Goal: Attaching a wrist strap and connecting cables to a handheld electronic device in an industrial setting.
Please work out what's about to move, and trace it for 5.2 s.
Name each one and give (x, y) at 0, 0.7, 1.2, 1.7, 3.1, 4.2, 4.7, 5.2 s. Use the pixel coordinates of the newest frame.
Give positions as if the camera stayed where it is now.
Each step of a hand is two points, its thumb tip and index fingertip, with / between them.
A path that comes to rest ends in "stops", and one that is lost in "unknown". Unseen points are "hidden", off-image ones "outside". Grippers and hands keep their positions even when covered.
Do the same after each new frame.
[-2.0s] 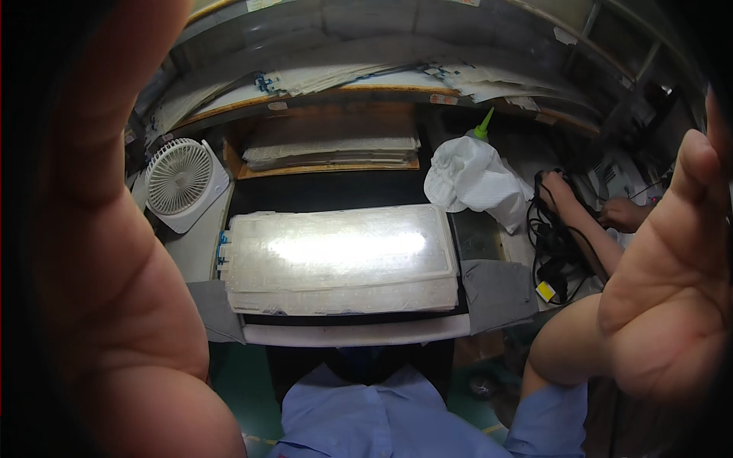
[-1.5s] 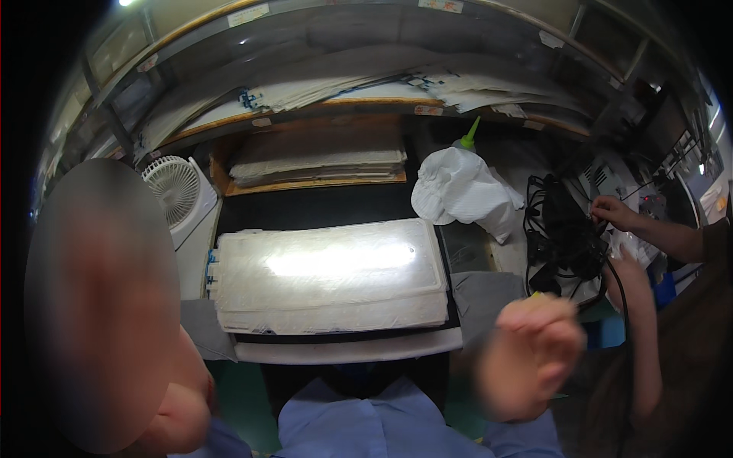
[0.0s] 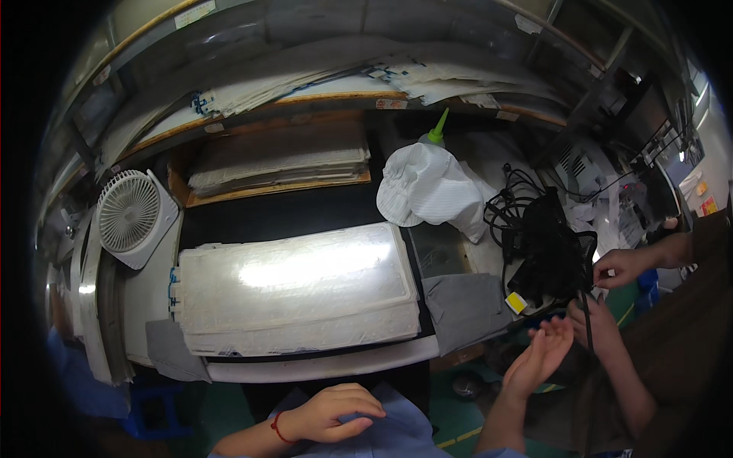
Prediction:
left hand: (370, 423)/(382, 414) (377, 425)/(388, 416) (365, 418)/(375, 412) (325, 384)/(328, 384) (328, 378)/(331, 376) stops
right hand: (544, 332)/(561, 318) (592, 224)/(577, 205) (581, 268)/(574, 248) (445, 307)/(446, 301) (442, 293)/(440, 289) (442, 294)/(442, 290) unknown

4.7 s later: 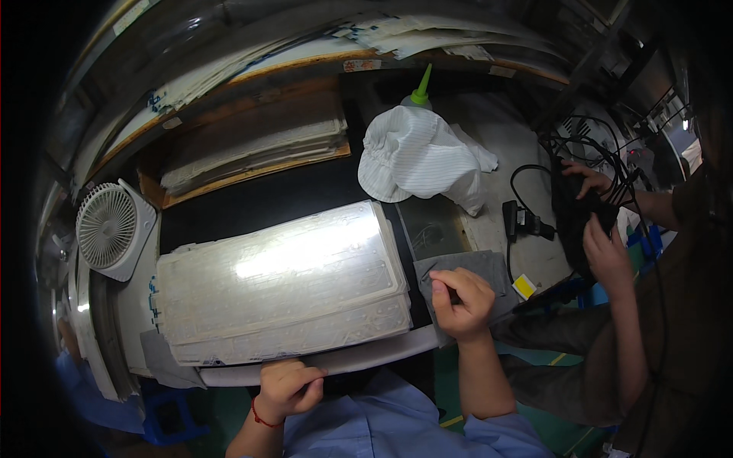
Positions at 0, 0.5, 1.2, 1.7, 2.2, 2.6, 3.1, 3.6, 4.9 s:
black device with wrist strap: hidden (575, 240) (575, 240) (575, 240) (575, 240) (575, 240) (575, 240) (575, 240) (616, 177)
long black cable: (590, 155) (590, 155) (590, 155) (590, 155) (590, 155) (590, 155) (590, 155) (590, 155) (634, 247)
left hand: (319, 376)/(321, 375) (318, 377)/(321, 375) (321, 376)/(323, 374) (320, 375)/(322, 373) (320, 375)/(323, 374) (323, 373)/(327, 372) (322, 368)/(326, 365) (319, 368)/(324, 364) (617, 186)/(608, 196)

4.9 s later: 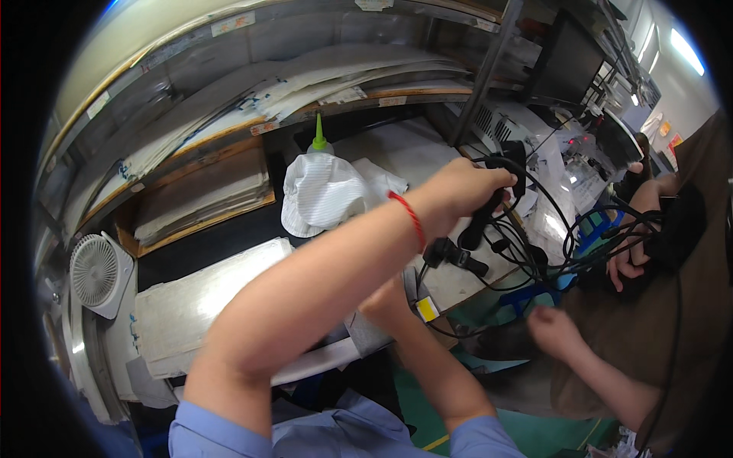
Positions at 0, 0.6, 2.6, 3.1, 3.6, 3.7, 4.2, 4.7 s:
black device with wrist strap: (510, 169) (354, 83) hidden (252, 281) (487, 385) (480, 406) outside (275, 400)
long black cable: (561, 235) (450, 249) hidden (575, 404) hidden hidden (656, 372) outside
left hand: (514, 178)/(509, 191) (290, 45)/(381, 73) unknown
right hand: (351, 277)/(353, 268) (371, 326)/(365, 308) (615, 291)/(602, 264) (551, 349)/(546, 332) unknown

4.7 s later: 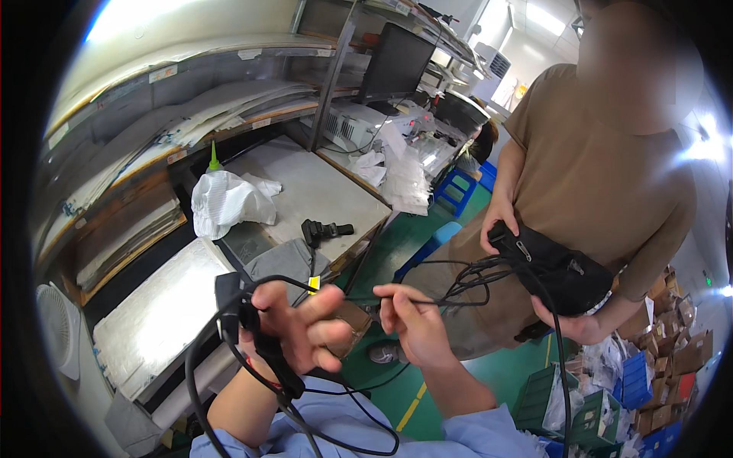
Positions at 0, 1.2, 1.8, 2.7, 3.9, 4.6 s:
black device with wrist strap: (233, 303) (420, 368) (431, 359) (508, 343) (536, 344) (648, 348)
long black cable: (384, 300) (509, 350) (512, 338) (505, 368) (512, 358) (577, 327)
left hand: (243, 302)/(251, 294) (414, 383)/(428, 365) (440, 372)/(431, 358) (507, 358)/(509, 328) (519, 355)/(536, 313) (483, 392)/(488, 383)
right hand: (399, 294)/(377, 289) (509, 346)/(520, 326) (516, 345)/(516, 335) (506, 372)/(506, 371) (530, 355)/(549, 336) (647, 367)/(671, 332)

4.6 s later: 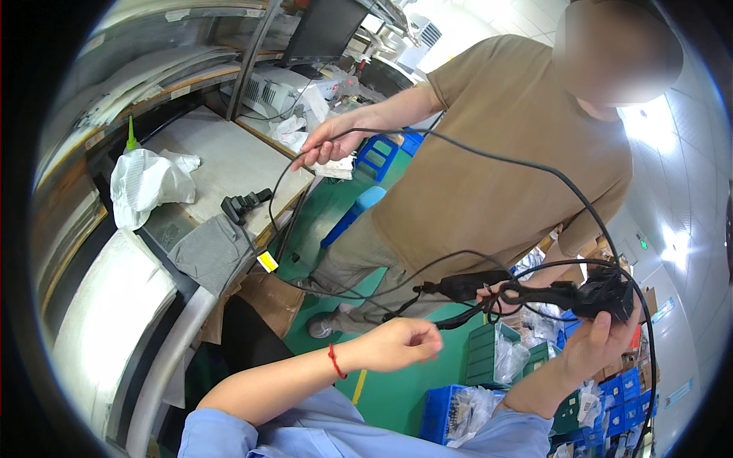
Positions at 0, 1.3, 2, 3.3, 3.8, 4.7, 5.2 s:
black device with wrist strap: (605, 298) (267, 270) (284, 290) (381, 290) (363, 274) (336, 148) (336, 148)
long black cable: (527, 281) (514, 290) (446, 284) (491, 264) (464, 246) (471, 192) (459, 184)
left hand: (438, 356)/(439, 345) (231, 276)/(265, 221) (278, 288)/(305, 280) (378, 295)/(388, 310) (361, 282)/(374, 294) (358, 291)/(366, 274) (338, 237)/(339, 235)
right hand: (608, 315)/(625, 283) (567, 326)/(540, 294) (437, 339)/(435, 279) (512, 296)/(499, 270) (465, 274)/(459, 248) (499, 196)/(479, 177) (455, 197)/(449, 177)

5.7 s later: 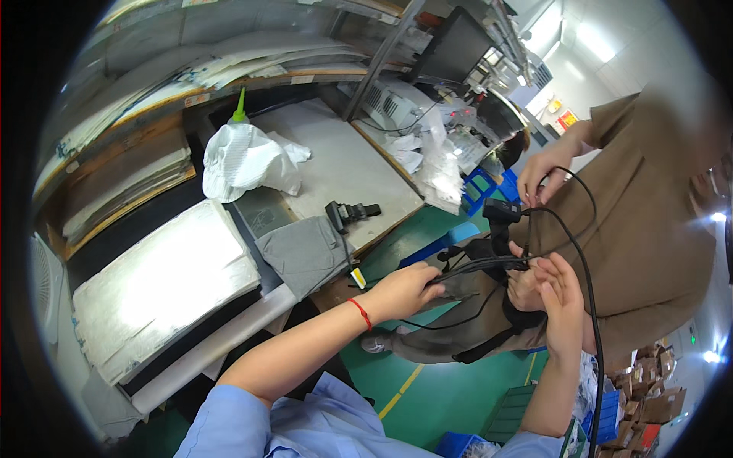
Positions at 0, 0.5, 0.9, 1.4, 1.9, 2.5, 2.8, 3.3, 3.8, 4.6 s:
black device with wrist strap: (502, 212) (502, 212) (502, 212) (502, 212) (502, 212) (502, 212) (502, 212) (502, 212) (502, 212) (456, 200)
long black cable: (487, 263) (508, 304) (517, 318) (544, 315) (557, 324) (570, 327) (569, 320) (575, 324) (532, 314) (599, 308)
left hand: (440, 296)/(440, 279) (438, 308)/(456, 293) (454, 330)/(458, 320) (454, 328)/(458, 321) (456, 296)/(456, 293) (455, 262)/(461, 242) (455, 263)/(460, 247) (452, 273)/(460, 266) (449, 299)/(453, 260) (403, 166)/(457, 178)
right hand: (544, 283)/(551, 254) (568, 279)/(574, 253) (576, 281)/(580, 256) (576, 283)/(579, 258) (579, 292)/(579, 262) (593, 302)/(592, 269) (590, 301)/(590, 266) (596, 310)/(607, 275) (540, 314)/(544, 283) (611, 305)/(592, 286)

